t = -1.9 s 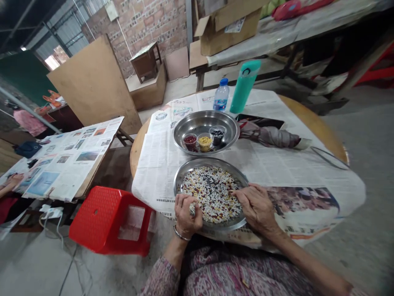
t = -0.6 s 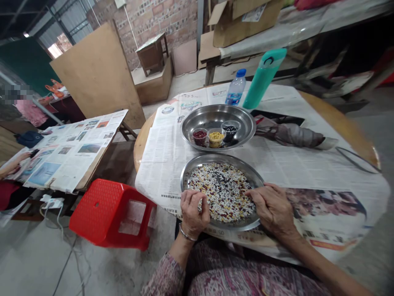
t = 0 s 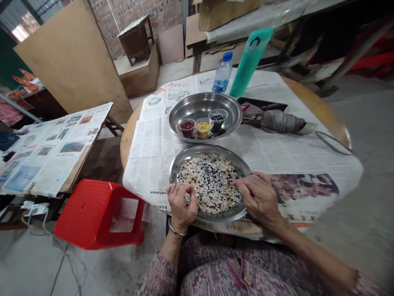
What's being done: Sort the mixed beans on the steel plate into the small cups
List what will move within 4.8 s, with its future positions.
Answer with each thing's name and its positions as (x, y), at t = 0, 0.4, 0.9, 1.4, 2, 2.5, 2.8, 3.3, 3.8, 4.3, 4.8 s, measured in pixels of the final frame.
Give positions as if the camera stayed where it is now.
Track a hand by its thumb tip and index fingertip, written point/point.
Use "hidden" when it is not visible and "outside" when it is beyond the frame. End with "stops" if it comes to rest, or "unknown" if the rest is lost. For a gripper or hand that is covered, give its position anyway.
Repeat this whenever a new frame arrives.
right hand: (236, 183)/(233, 188) (216, 171)/(216, 167) (195, 197)/(187, 195) (213, 186)/(207, 187) (191, 174)/(184, 169) (210, 167)/(202, 163) (209, 190)/(204, 192) (207, 172)/(200, 169) (214, 179)/(209, 182) (207, 178)/(201, 179) (196, 186)/(191, 189)

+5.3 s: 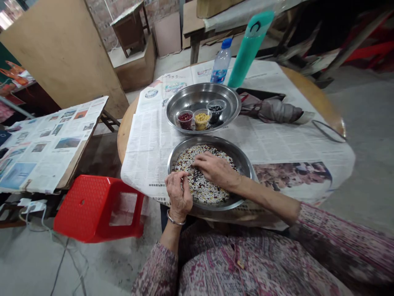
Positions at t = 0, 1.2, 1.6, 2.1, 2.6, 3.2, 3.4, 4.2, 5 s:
right hand: (197, 168)/(191, 168) (212, 163)/(205, 158) (192, 184)/(185, 185) (211, 160)/(205, 159) (192, 184)/(186, 186) (196, 162)/(192, 162) (213, 169)/(207, 172) (211, 167)/(207, 154) (199, 162)/(198, 147)

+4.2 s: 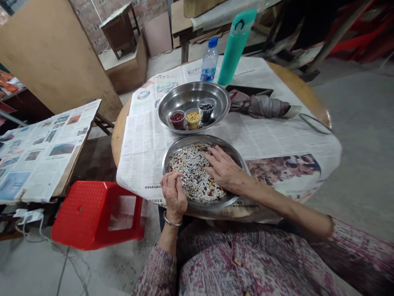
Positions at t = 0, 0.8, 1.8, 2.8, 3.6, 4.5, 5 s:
left hand: (177, 179)/(182, 176) (177, 179)/(183, 177) (177, 179)/(183, 177) (178, 179)/(183, 177) (176, 179)/(180, 175) (181, 179)/(180, 173) (200, 166)/(184, 151)
right hand: (205, 167)/(200, 154) (193, 162)/(191, 147) (171, 167)/(173, 164) unknown

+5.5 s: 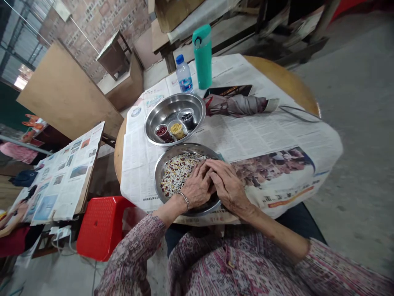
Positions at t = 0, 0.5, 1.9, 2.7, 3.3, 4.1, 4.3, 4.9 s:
pile of mixed beans: (184, 175) (192, 179) (185, 177) (185, 177) (190, 180) (191, 180) (192, 179) (185, 177)
left hand: (215, 184)/(215, 165) (183, 162)/(182, 161) (210, 196)/(215, 197) (213, 184)/(210, 168) (181, 188)/(178, 176) (191, 170)/(195, 169) (178, 172)/(180, 169) (207, 200)/(213, 190)

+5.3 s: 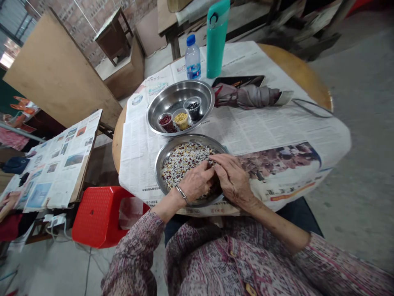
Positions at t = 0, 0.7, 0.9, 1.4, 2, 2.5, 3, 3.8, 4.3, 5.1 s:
left hand: (210, 178)/(215, 175) (211, 172)/(208, 158) (210, 182)/(211, 179) (178, 168)/(185, 164) (208, 186)/(206, 179) (189, 185)/(181, 170) (206, 175)/(212, 167) (202, 184)/(205, 183) (196, 199)/(193, 201) (202, 187)/(209, 178)

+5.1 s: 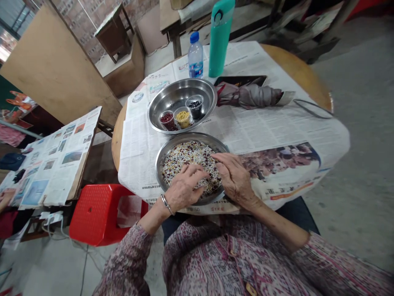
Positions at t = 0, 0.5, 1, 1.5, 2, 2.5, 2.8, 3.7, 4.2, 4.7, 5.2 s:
left hand: (203, 185)/(210, 176) (216, 179)/(222, 172) (205, 162)/(205, 160) (198, 172)/(197, 166) (184, 168)/(186, 167) (198, 175)/(196, 174) (180, 164)/(181, 163) (189, 162)/(191, 162) (209, 158)/(210, 149) (187, 162)/(191, 162) (199, 180)/(202, 175)

